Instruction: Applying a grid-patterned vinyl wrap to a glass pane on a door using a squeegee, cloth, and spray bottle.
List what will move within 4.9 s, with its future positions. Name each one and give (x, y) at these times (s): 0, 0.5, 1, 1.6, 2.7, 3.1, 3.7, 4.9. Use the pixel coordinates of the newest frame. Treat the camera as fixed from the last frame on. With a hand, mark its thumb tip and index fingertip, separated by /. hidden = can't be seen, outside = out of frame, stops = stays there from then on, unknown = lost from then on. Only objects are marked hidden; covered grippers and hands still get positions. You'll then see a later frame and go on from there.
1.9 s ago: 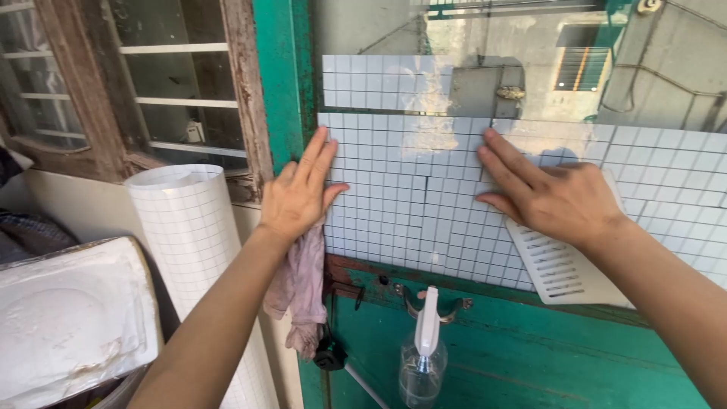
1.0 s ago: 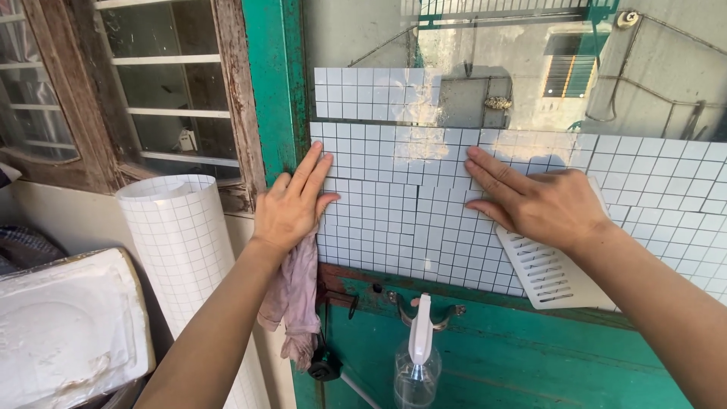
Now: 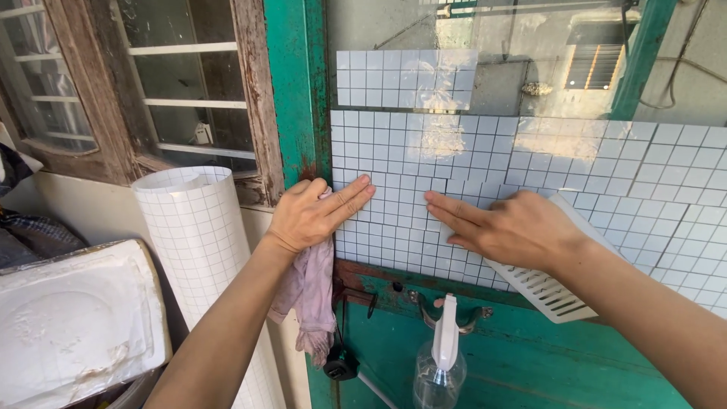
pink cloth: (309, 289) (308, 293) (307, 294) (311, 294) (334, 271) (324, 268) (323, 266) (331, 268)
white slotted plastic squeegee: (553, 274) (554, 281) (563, 285) (573, 288) (546, 213) (543, 213) (562, 233) (605, 253)
left hand: (353, 204)/(371, 187) (356, 206)/(371, 188) (357, 208)/(371, 189) (366, 215)/(376, 190) (381, 143)/(389, 92) (379, 144)/(387, 91) (382, 145)/(379, 90) (394, 158)/(400, 99)
right hand: (454, 241)/(432, 212) (464, 248)/(441, 225) (467, 249)/(442, 228) (478, 253)/(451, 229) (452, 141)/(437, 106) (459, 158)/(432, 125) (463, 188)/(439, 150) (519, 185)/(504, 149)

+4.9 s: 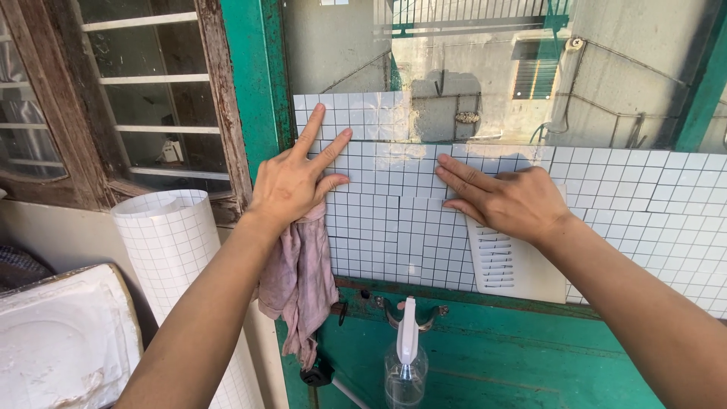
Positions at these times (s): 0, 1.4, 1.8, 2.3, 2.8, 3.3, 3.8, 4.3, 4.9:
pink cloth: (299, 278) (286, 271) (288, 269) (287, 266) (258, 279) (280, 282) (349, 221) (535, 158) (532, 222)
white slotted plastic squeegee: (515, 252) (449, 211) (451, 211) (459, 217) (459, 217) (432, 228) (402, 310) (377, 259) (381, 258)
left hand: (350, 180)/(352, 131) (325, 171)/(282, 111) (327, 172)/(300, 119) (317, 161)/(296, 124) (292, 165)/(271, 131) (272, 110)/(268, 110) (348, 196)/(315, 160) (349, 266)/(346, 253) (328, 159)/(255, 123)
right hand: (450, 200)/(437, 171) (374, 156)/(363, 118) (373, 155)/(362, 115) (383, 156)/(373, 117) (384, 158)/(375, 119) (348, 191)/(331, 136) (335, 202)/(365, 181) (603, 13)/outside (449, 96)/(439, 41)

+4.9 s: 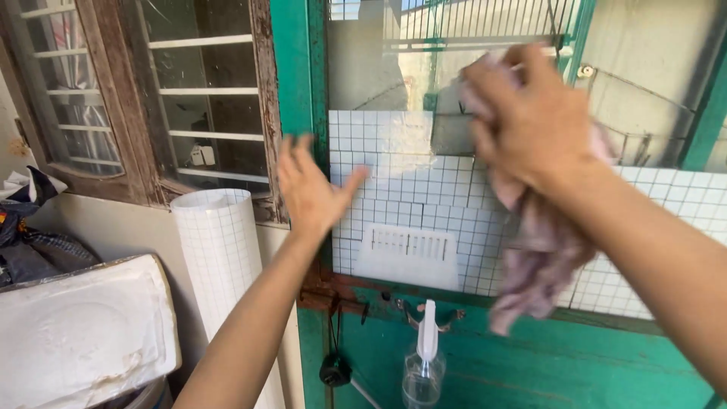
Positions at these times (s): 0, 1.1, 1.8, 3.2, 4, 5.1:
pink cloth: (540, 222) (512, 219) (471, 230) (443, 206) (421, 215) (425, 198)
left hand: (368, 164)/(308, 133) (341, 129)/(289, 103) stops
right hand: (473, 116)/(466, 72) (434, 133)/(430, 129) (436, 146)/(425, 143) (422, 142)/(406, 137) (389, 143)/(387, 150) (390, 127)/(380, 122)

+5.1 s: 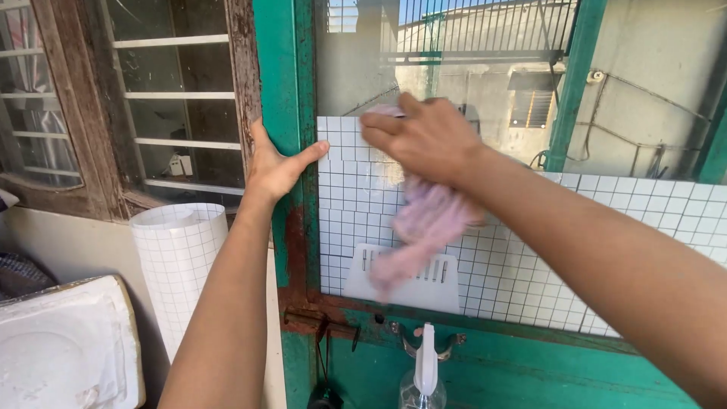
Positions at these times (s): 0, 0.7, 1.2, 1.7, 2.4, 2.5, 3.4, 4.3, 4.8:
pink cloth: (426, 218) (436, 224) (399, 221) (383, 207) (411, 214) (432, 217) (405, 225) (518, 222) (443, 233)
right hand: (386, 138)/(374, 132) (353, 124)/(343, 126) (328, 138)/(331, 141) (340, 115)/(337, 116) (353, 129)/(360, 119) (373, 126)/(378, 122) (356, 128)/(356, 120) (452, 122)/(448, 117) (409, 144)/(396, 132)

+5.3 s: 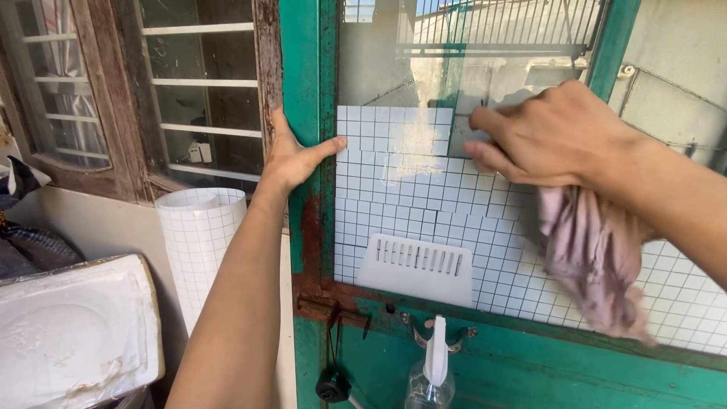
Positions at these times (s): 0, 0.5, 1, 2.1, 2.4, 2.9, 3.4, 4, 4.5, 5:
pink cloth: (591, 250) (607, 277) (592, 275) (591, 269) (588, 273) (588, 278) (577, 277) (575, 279) (588, 279) (584, 277)
left hand: (343, 139)/(284, 101) (345, 140)/(288, 101) (347, 139)/(284, 100) (353, 128)/(284, 109) (354, 130)/(282, 105) (350, 133)/(285, 105) (343, 137)/(279, 103) (343, 138)/(281, 100) (347, 136)/(279, 99) (350, 135)/(279, 103)
right hand: (471, 151)/(508, 144) (492, 189)/(457, 135) (485, 197)/(449, 140) (485, 194)/(448, 133) (486, 193)/(447, 131) (485, 201)/(447, 140) (479, 200)/(448, 138) (478, 203)/(448, 139) (487, 206)/(449, 154) (484, 194)/(446, 129)

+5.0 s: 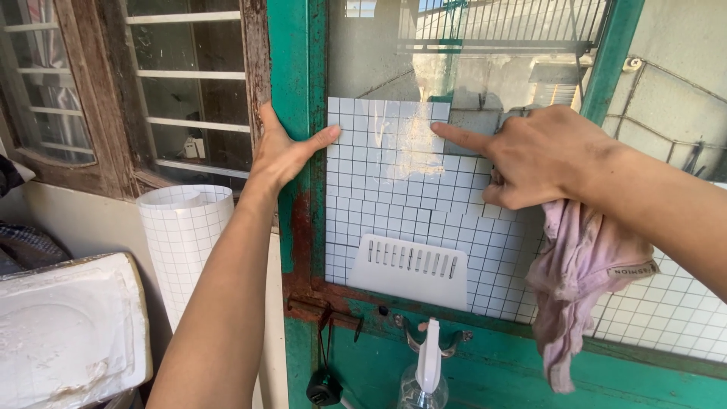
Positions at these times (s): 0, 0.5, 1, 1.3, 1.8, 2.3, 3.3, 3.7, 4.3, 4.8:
pink cloth: (582, 278) (580, 279) (572, 278) (579, 279) (571, 278) (573, 276) (573, 275) (566, 271) (572, 276) (573, 277)
white slotted plastic squeegee: (409, 272) (409, 272) (409, 272) (420, 281) (411, 221) (407, 176) (403, 139) (278, 93) (331, 251) (338, 240)
left hand: (339, 129)/(266, 95) (336, 127)/(266, 95) (408, 290)/(410, 226) (387, 274)/(408, 249) (372, 212)/(381, 209) (379, 196)/(399, 183) (360, 158)/(405, 146) (229, 87)/(243, 69) (353, 197)/(340, 137) (369, 186)/(346, 115)
right hand: (479, 191)/(440, 123) (477, 199)/(448, 125) (472, 206)/(445, 131) (475, 202)/(443, 131) (470, 198)/(439, 132) (474, 196)/(525, 173) (486, 201)/(492, 160) (476, 200)/(437, 142) (476, 203)/(441, 135) (474, 203)/(441, 135)

